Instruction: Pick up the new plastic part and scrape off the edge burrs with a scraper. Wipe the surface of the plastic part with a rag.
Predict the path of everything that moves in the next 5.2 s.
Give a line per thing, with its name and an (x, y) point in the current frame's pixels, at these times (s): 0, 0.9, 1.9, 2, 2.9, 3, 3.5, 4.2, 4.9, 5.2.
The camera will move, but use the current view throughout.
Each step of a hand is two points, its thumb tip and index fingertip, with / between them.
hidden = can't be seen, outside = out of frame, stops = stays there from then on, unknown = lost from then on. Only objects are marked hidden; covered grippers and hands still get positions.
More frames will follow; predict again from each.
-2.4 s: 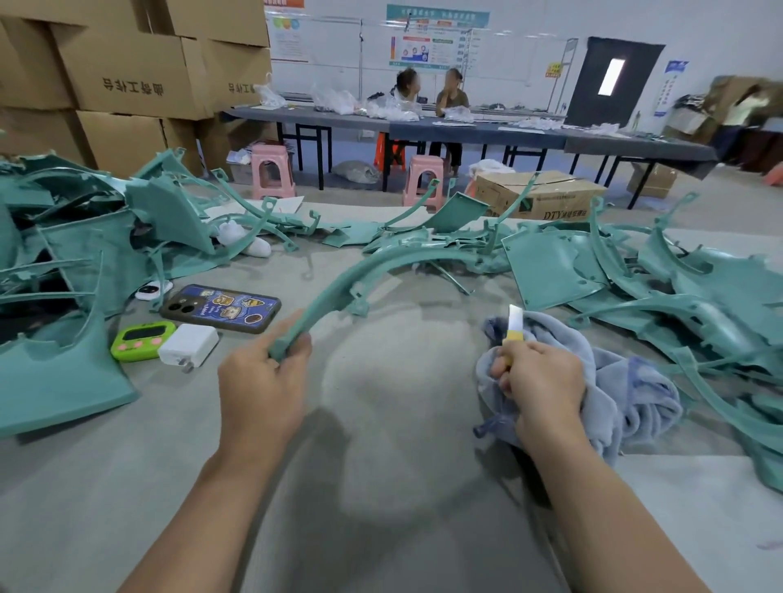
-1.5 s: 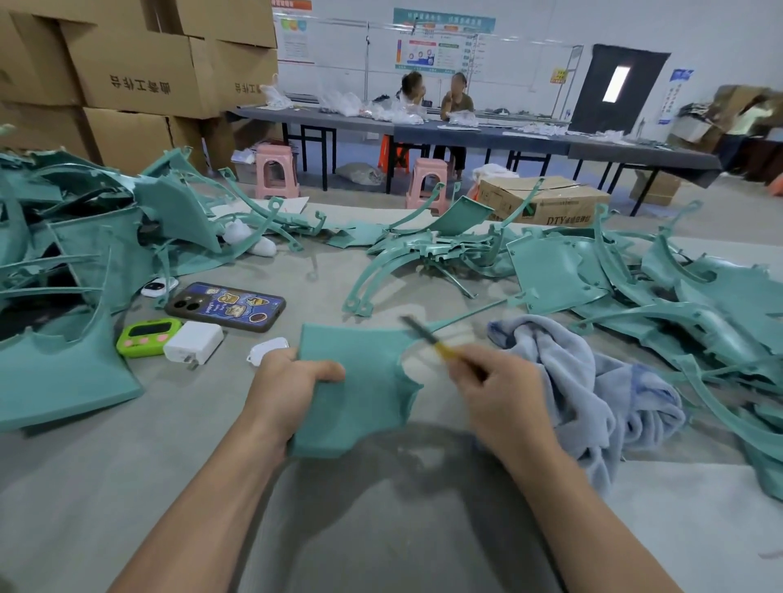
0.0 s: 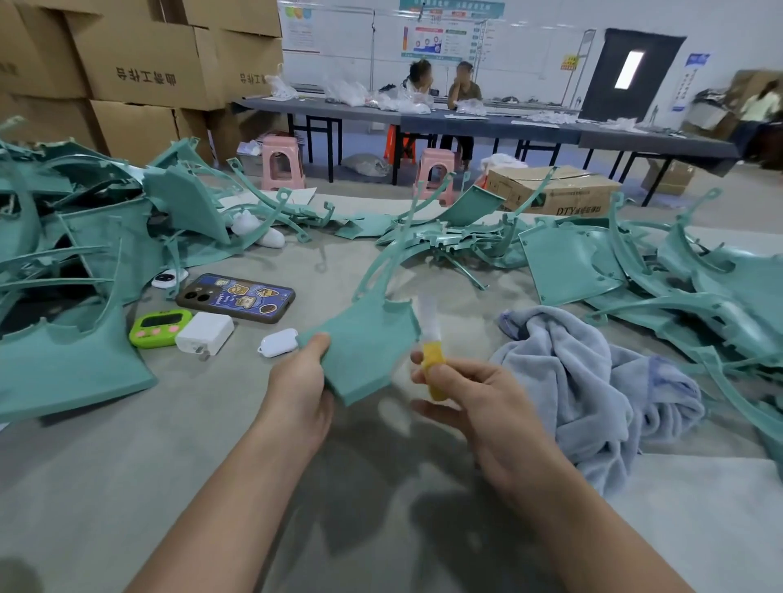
teal plastic panel with long curved arm: (365, 342) (355, 342) (325, 327) (343, 344) (348, 346) (342, 345) (365, 347) (408, 351) (413, 314) (435, 343)
yellow-handled metal scraper: (431, 345) (442, 354) (439, 359) (434, 389) (440, 392) stops
light blue-gray rag: (590, 389) (590, 389) (590, 389) (590, 389) (612, 385) (596, 383) (512, 414) (556, 396) (560, 381) (581, 395)
left hand: (332, 337)/(337, 332) (332, 322)/(337, 306) (294, 314)/(297, 298) (315, 322)/(324, 310) (338, 347)/(333, 325) (328, 345)/(327, 327) unknown
right hand: (422, 372)/(411, 381) (450, 371)/(442, 390) (445, 371)/(445, 410) (459, 350)/(470, 395) (523, 355)/(527, 334) (535, 372)/(538, 357) (366, 392)/(355, 328) (445, 328)/(472, 271) (577, 325)/(573, 328) (494, 316)/(463, 332)

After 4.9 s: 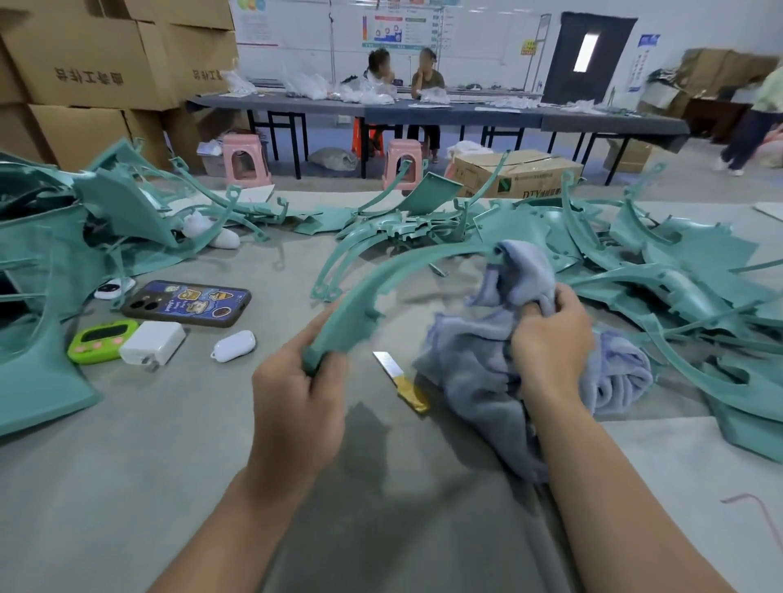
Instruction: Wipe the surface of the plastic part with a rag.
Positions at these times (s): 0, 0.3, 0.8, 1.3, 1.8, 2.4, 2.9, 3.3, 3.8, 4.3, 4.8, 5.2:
teal plastic panel with long curved arm: (363, 306) (384, 334) (367, 349) (302, 328) (268, 307) (267, 303) (304, 325) (307, 339) (306, 359) (235, 322) (375, 334) (342, 357)
light blue-gray rag: (514, 361) (528, 372) (524, 373) (505, 373) (467, 380) (476, 380) (502, 372) (507, 373) (529, 383) (522, 379) (543, 379) (543, 379)
left hand: (331, 356)/(360, 323) (373, 404)/(420, 335) (365, 359)/(377, 334) (279, 329)/(279, 308) (286, 321)/(342, 308) (274, 312)/(335, 312) (257, 316)/(299, 304) (257, 315)/(295, 309) (237, 314)/(284, 306) (173, 310)/(197, 296) (410, 399)/(412, 323) (290, 324)/(316, 329)
right hand: (529, 304)/(525, 307) (445, 301)/(417, 321) (434, 317)/(420, 330) (523, 304)/(529, 286) (301, 394)/(299, 307) (318, 394)/(292, 335) (387, 345)/(375, 299) (397, 322)/(403, 293) (477, 317)/(475, 340) (475, 341)/(451, 316) (409, 327)/(375, 322) (382, 360)/(368, 360)

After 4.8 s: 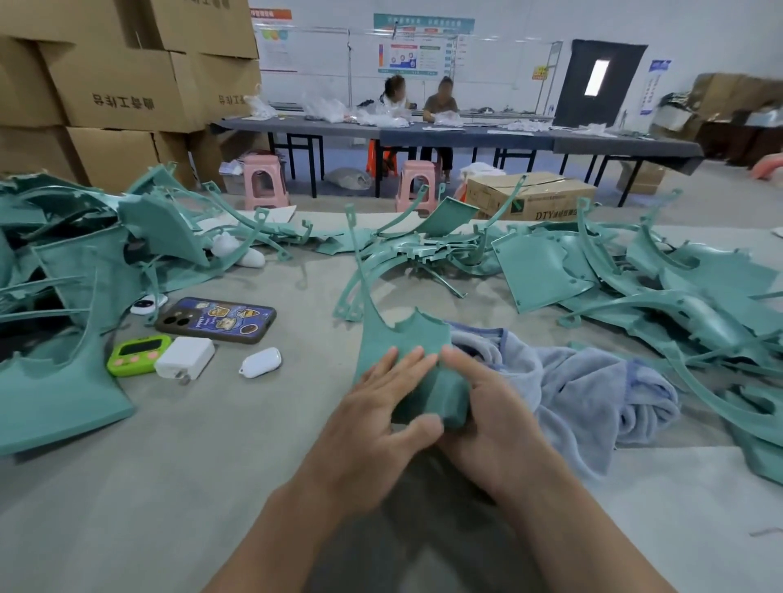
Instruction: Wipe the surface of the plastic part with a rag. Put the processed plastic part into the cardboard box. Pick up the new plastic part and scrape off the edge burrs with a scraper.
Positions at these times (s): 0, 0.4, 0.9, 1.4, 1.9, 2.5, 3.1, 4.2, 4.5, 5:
teal plastic panel with long curved arm: (410, 357) (379, 378) (494, 498) hidden hidden hidden hidden hidden hidden hidden
teal plastic panel with long curved arm: (401, 248) (401, 248) (401, 248) (401, 248) (401, 248) (401, 248) (401, 248) (398, 251) (427, 245) (334, 308)
left hand: (436, 419)/(436, 345) (322, 343)/(345, 349) (416, 402)/(434, 382) outside outside outside (548, 448)/(544, 465) (336, 380)/(345, 365) (338, 382)/(347, 369) (335, 322)/(364, 329)
right hand: (434, 349)/(400, 343) (407, 380)/(394, 380) (502, 435)/(489, 459) unknown

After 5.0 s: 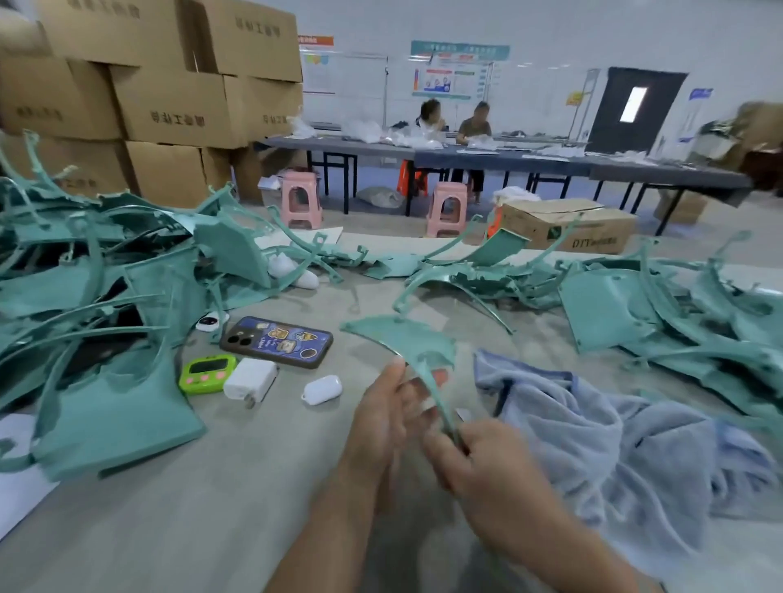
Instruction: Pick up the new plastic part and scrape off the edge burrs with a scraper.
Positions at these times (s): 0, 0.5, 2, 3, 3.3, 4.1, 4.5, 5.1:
yellow-handled metal scraper: (479, 431) (479, 431) (519, 437) (513, 448) (536, 422) (548, 383) (538, 382) (528, 387)
teal plastic panel with long curved arm: (406, 342) (435, 354) (408, 368) (476, 393) (447, 383) (455, 394) (452, 390) (458, 397)
left hand: (413, 359)/(434, 365) (412, 403)/(427, 395) (386, 384)/(391, 386) (399, 410)/(429, 375) (404, 403)/(393, 422) (399, 402)/(412, 396) (406, 394)/(410, 394) (414, 395)/(417, 409)
right hand: (425, 430)/(445, 480) (498, 409)/(506, 433) (554, 443)/(548, 443) (542, 444)/(539, 440) (558, 423)/(560, 440) (564, 400)/(567, 430) (552, 398)/(554, 428) (547, 403)/(543, 424)

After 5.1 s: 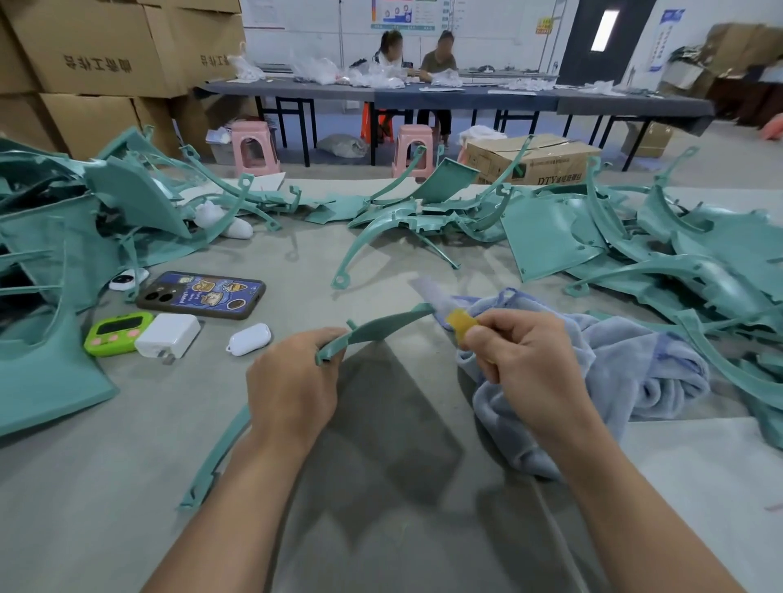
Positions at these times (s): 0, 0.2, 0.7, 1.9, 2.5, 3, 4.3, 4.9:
yellow-handled metal scraper: (451, 314) (479, 321) (440, 323) (416, 329) (433, 324) (431, 327) (411, 314) (423, 314)
left hand: (338, 335)/(342, 349) (340, 338)/(329, 347) (377, 357)/(375, 362) (366, 339)/(371, 332) (360, 337)/(356, 363) (348, 331)/(345, 353) (363, 330)/(361, 339) (364, 331)/(362, 335)
right hand: (469, 328)/(464, 349) (493, 335)/(489, 359) (444, 342)/(434, 353) (427, 346)/(422, 362) (441, 342)/(437, 362) (447, 342)/(451, 366) (409, 337)/(400, 360) (418, 338)/(408, 362)

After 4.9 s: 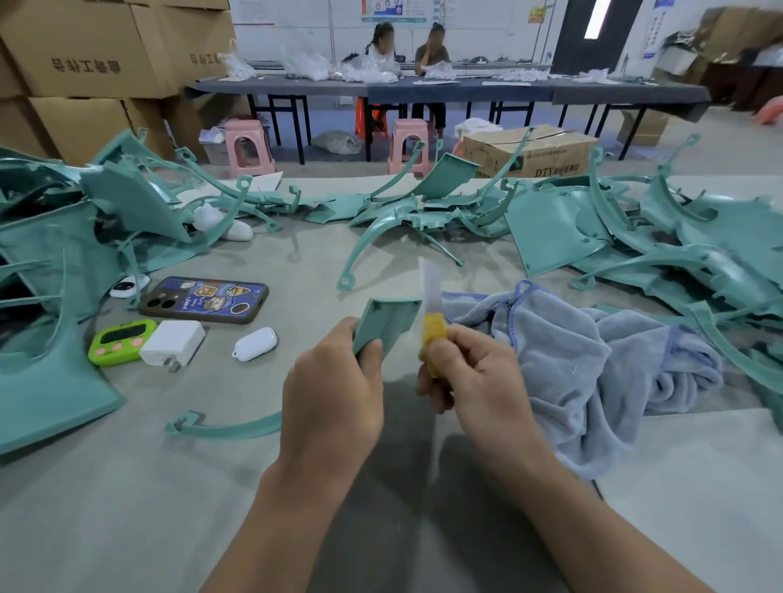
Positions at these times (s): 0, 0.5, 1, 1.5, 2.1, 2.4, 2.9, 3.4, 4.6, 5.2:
yellow-handled metal scraper: (433, 315) (446, 334) (431, 334) (414, 339) (462, 301) (440, 325) (419, 349) (469, 309) (436, 315) (425, 315)
teal plastic panel with long curved arm: (384, 323) (384, 324) (383, 323) (390, 353) (403, 314) (391, 336) (369, 342) (374, 342) (367, 339) (358, 334)
left hand: (374, 334)/(372, 338) (373, 335)/(370, 342) (373, 335)/(368, 344) (402, 364)/(397, 353) (448, 386)/(412, 310) (383, 363)/(381, 304) (335, 387)/(351, 349) (330, 386)/(356, 324) (320, 370)/(359, 330) (307, 361)/(345, 353)
right hand: (429, 340)/(419, 364) (449, 346)/(445, 373) (431, 352)/(432, 380) (414, 359)/(398, 355) (447, 337)/(432, 343) (429, 356)/(416, 369) (437, 369)/(453, 392) (483, 327)/(483, 352) (455, 323)/(463, 346) (443, 321)/(449, 348)

